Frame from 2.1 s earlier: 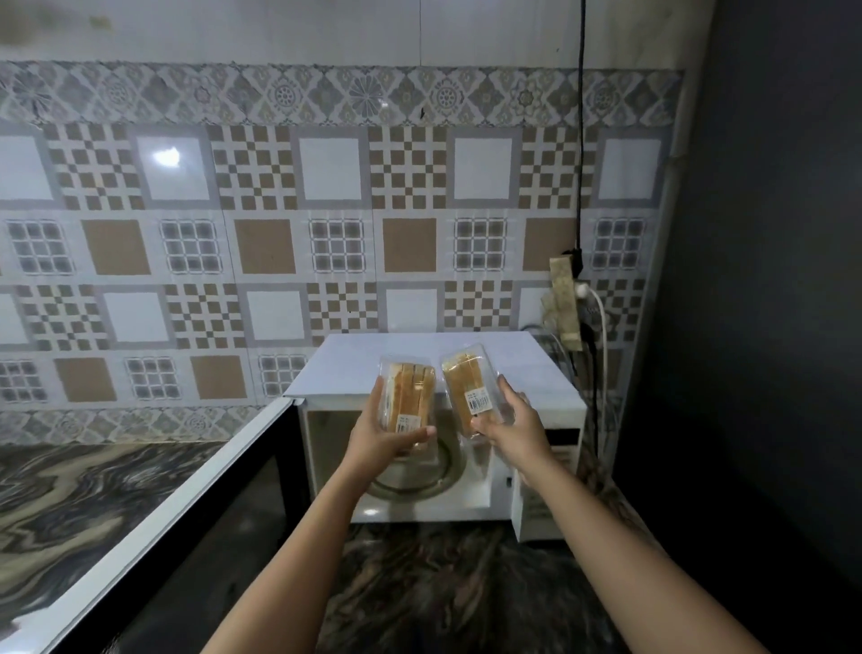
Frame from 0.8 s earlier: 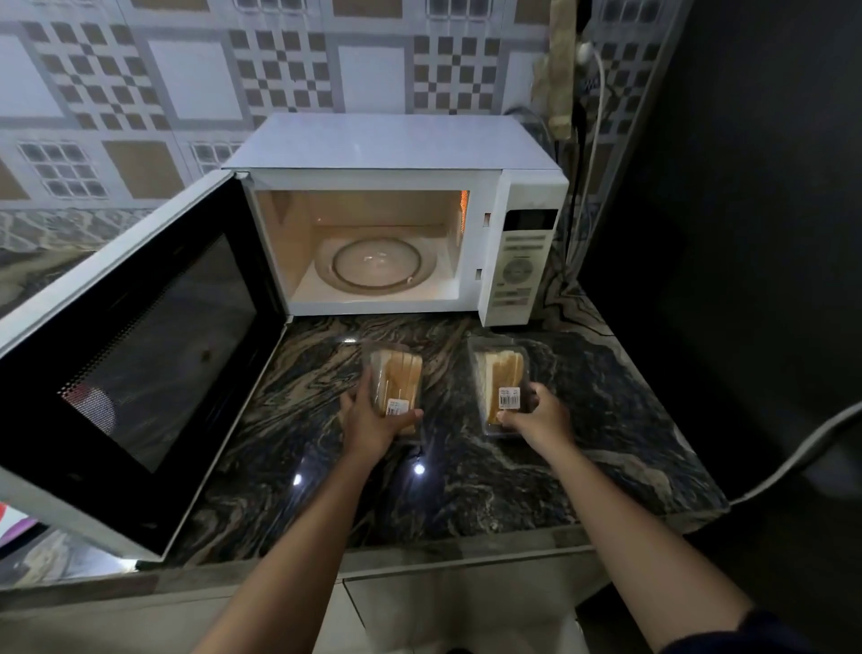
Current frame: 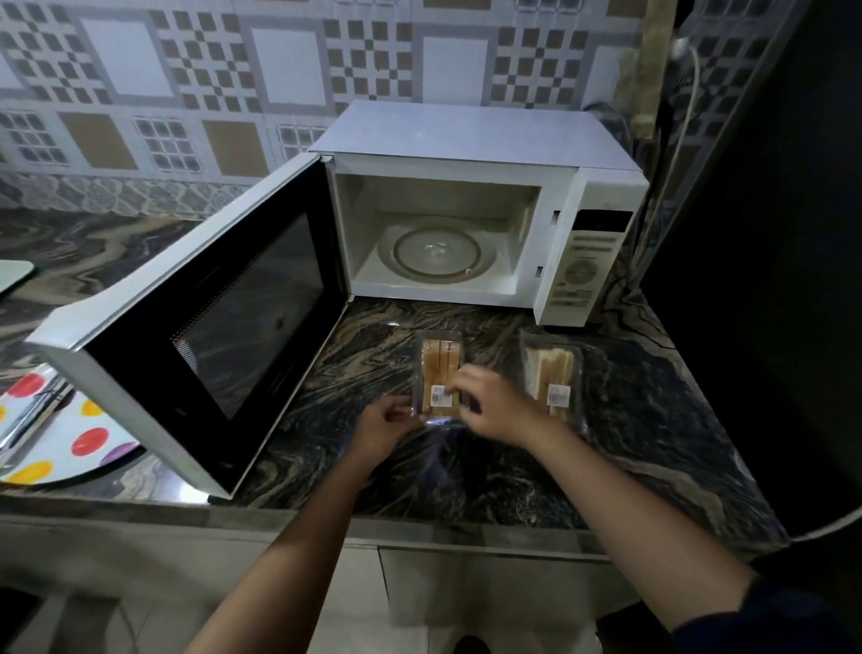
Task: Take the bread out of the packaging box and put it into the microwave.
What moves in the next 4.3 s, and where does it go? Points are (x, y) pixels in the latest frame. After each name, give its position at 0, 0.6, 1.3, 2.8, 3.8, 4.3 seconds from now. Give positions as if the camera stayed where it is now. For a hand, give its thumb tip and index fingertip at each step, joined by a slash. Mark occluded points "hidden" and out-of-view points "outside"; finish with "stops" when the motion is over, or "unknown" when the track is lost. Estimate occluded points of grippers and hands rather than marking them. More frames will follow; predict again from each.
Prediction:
triangular bread sandwich: (440, 373) (440, 373) (440, 373) (443, 389) (507, 402) (536, 345)
left hand: (421, 425)/(410, 406) (421, 435)/(414, 420) (433, 435)/(421, 426) (418, 426)/(420, 416) (423, 431)/(431, 424) (395, 410)/(394, 405)
right hand: (457, 405)/(445, 390) (447, 419)/(440, 429) (448, 397)/(435, 404) (418, 353)/(428, 351) (492, 366)/(522, 371) (534, 309)/(555, 328)

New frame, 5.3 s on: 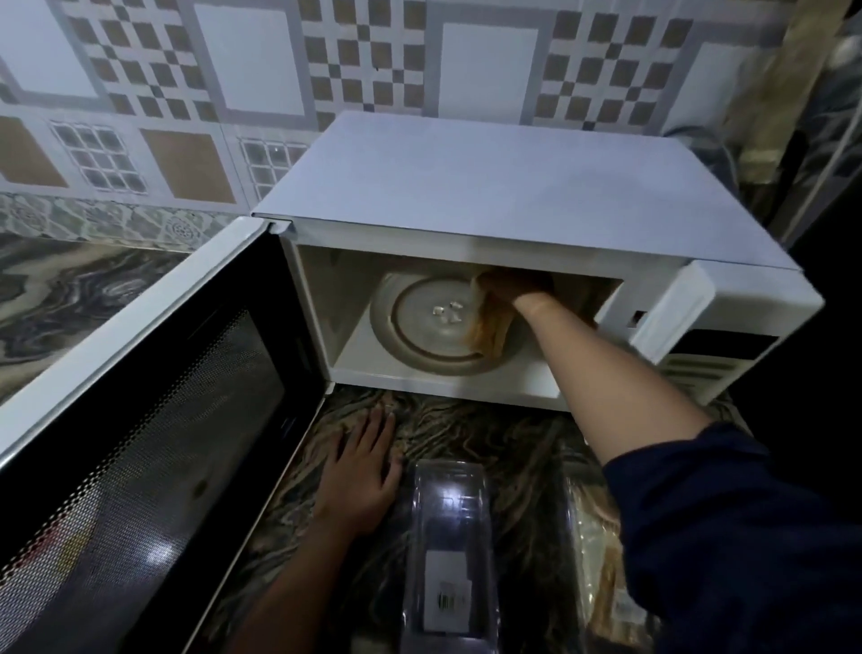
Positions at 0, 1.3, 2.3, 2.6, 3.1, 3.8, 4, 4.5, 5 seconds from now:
clear plastic sandwich box: (599, 560) (599, 560) (599, 560) (609, 560) (609, 558) (610, 562) (621, 567) (616, 555) (613, 544)
triangular bread sandwich: (489, 321) (471, 298) (484, 308) stops
triangular bread sandwich: (602, 564) (602, 564) (602, 564) (602, 564) (602, 564) (602, 564) (602, 564) (602, 564) (604, 584)
left hand: (397, 452)/(390, 405) (397, 452)/(390, 403) (360, 653)/(352, 555) outside outside/(571, 644) outside/(593, 653) outside/(586, 647) outside outside/(592, 649)
right hand: (476, 274)/(490, 265) (457, 314)/(477, 278) (595, 542)/(597, 527) outside outside (626, 645)/(615, 634) (667, 595)/(654, 585) (663, 532)/(676, 510) (575, 538)/(607, 508)

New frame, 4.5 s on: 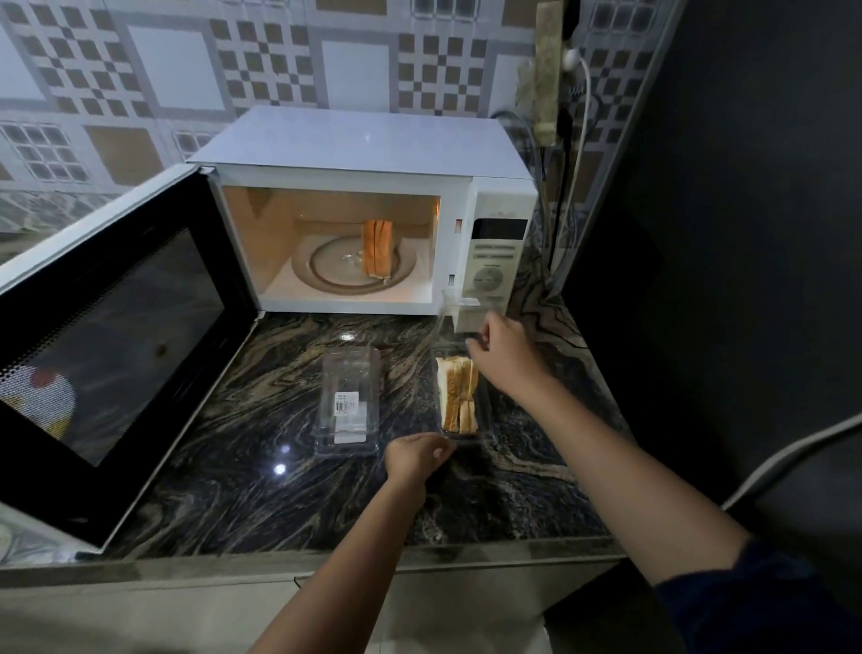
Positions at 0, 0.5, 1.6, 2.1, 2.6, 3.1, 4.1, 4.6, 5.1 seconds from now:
clear plastic sandwich box: (459, 378) (462, 378) (467, 392) (458, 395) stops
triangular bread sandwich: (457, 394) (456, 402) (554, 424) (537, 403) (376, 354) (331, 268) (350, 272) (345, 258) (343, 253)
left hand: (449, 445)/(448, 444) (448, 445)/(450, 442) (466, 451)/(458, 452) (437, 507)/(438, 468) (302, 520)/(298, 473) (290, 402)/(281, 372) (313, 351)/(308, 327) stops
right hand: (467, 337)/(479, 329) (428, 364)/(457, 356) (548, 392)/(573, 403) (536, 368)/(557, 382) (363, 315)/(390, 322) (309, 231)/(340, 243) (327, 241)/(343, 226) (326, 227)/(343, 226) (337, 231)/(348, 219)

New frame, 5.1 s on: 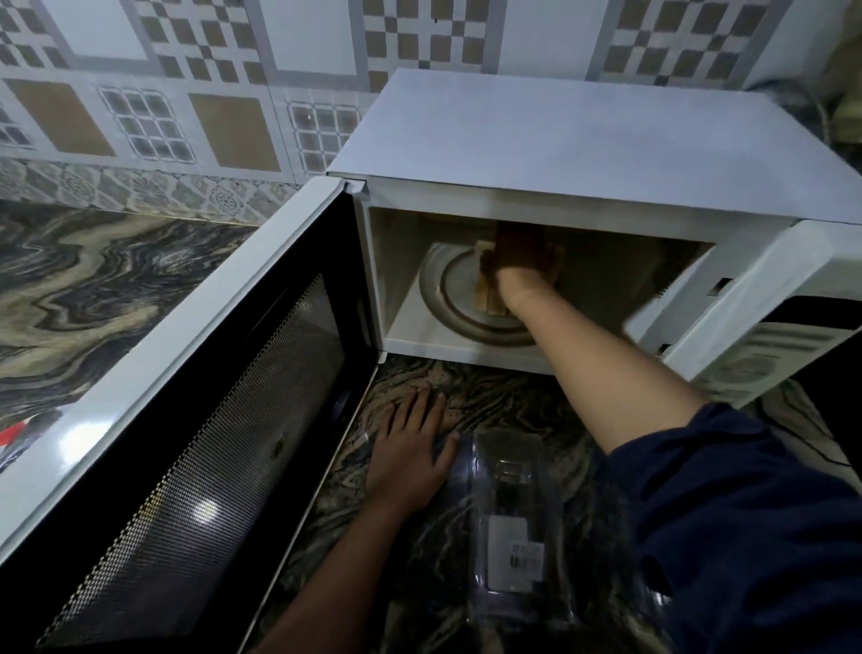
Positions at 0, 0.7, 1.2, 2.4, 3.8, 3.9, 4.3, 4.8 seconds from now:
clear plastic sandwich box: (517, 529) (512, 537) (510, 543) (518, 562) (518, 562) (518, 562) (518, 562) (524, 553)
clear plastic sandwich box: (688, 558) (688, 558) (688, 558) (711, 560) (680, 542) (687, 548) (682, 544) (675, 531)
left hand: (456, 432)/(443, 388) (462, 490)/(474, 522) (478, 614)/(476, 636) (693, 580)/(620, 524) (671, 612)/(644, 601) (673, 600)/(642, 581) (565, 543)/(479, 493) (573, 590)/(484, 499)
right hand: (489, 253)/(501, 234) (534, 484)/(562, 461) (522, 588)/(535, 599) (793, 563)/(788, 555) (743, 629)/(761, 645) (749, 616)/(778, 647) (712, 562)/(752, 525) (642, 556)/(728, 494)

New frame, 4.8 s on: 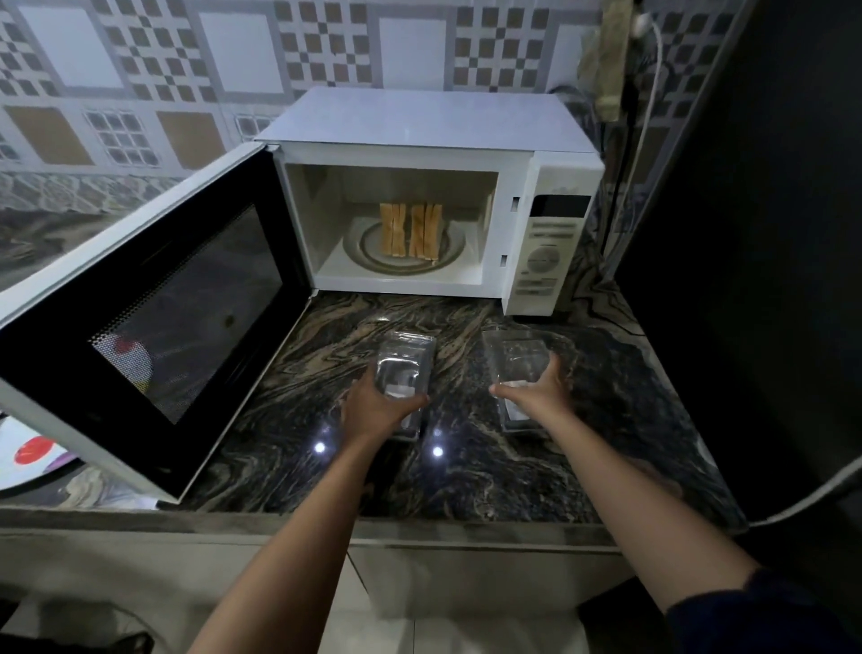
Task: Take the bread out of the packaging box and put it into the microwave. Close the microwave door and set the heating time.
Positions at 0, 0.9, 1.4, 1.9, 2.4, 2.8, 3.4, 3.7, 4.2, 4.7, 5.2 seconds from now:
clear plastic sandwich box: (403, 382) (370, 292) (401, 137) (413, 85) (410, 90) stops
clear plastic sandwich box: (519, 379) (494, 312) (556, 142) (510, 84) (493, 96) stops
white microwave door with dark window: (168, 317) (168, 317) (168, 317) (168, 317) (168, 317) (168, 317) (168, 317) (168, 317) (208, 346) (275, 323) (361, 276)
left hand: (432, 396)/(385, 368) (413, 303)/(359, 256) (448, 157)/(362, 93) (445, 96)/(400, 59) (436, 89)/(394, 88) (436, 82)/(374, 76) (330, 125)/(300, 134) (82, 119)/(85, 134) outside (181, 388)/(212, 419) (452, 323)/(460, 333)
right hand: (488, 386)/(550, 349) (486, 334)/(507, 279) (533, 159)/(579, 118) (483, 88)/(511, 73) (476, 93)/(512, 95) (479, 89)/(517, 91) (500, 130)/(502, 154) (337, 187)/(347, 214) outside (115, 344)/(172, 313) (441, 248)/(424, 224)

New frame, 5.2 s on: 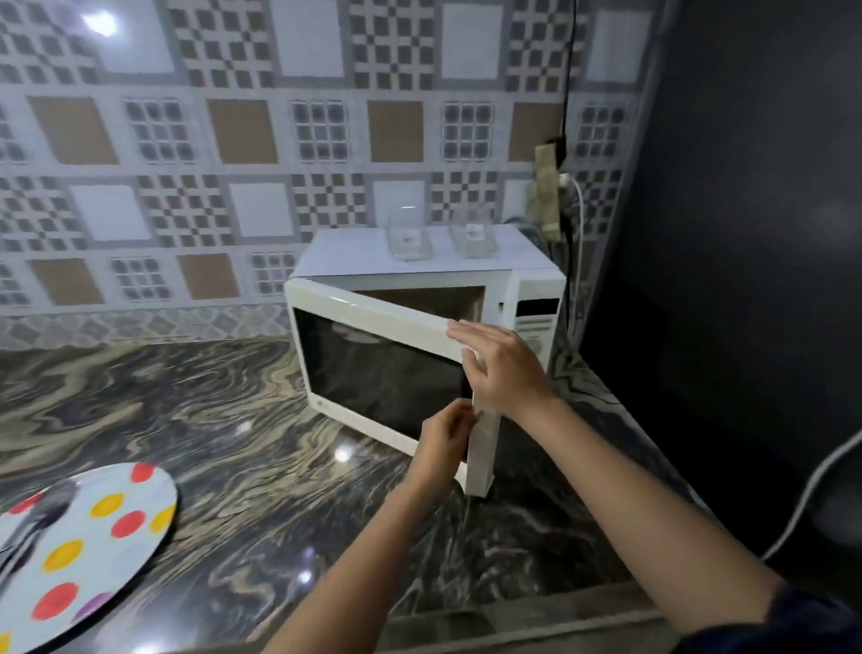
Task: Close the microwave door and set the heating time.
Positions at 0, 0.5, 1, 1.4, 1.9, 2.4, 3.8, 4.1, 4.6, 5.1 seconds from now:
white microwave door with dark window: (384, 380) (396, 352) (396, 347) (398, 344) (401, 342) (395, 344) (405, 338) stops
left hand: (478, 411)/(488, 419) (504, 348)/(498, 362) (501, 346)/(500, 363) (501, 343)/(498, 357) (500, 340)/(498, 352) (499, 342)/(500, 353) (499, 342)/(500, 356) (496, 344)/(499, 356) (485, 432)/(463, 418) (482, 436)/(465, 414)
right hand: (466, 352)/(448, 335) (495, 310)/(493, 279) (500, 305)/(510, 261) (506, 297)/(509, 263) (496, 293)/(507, 262) (524, 304)/(557, 262) (528, 352)/(539, 346) (527, 351)/(539, 351) (531, 421)/(538, 409) (526, 430)/(534, 407)

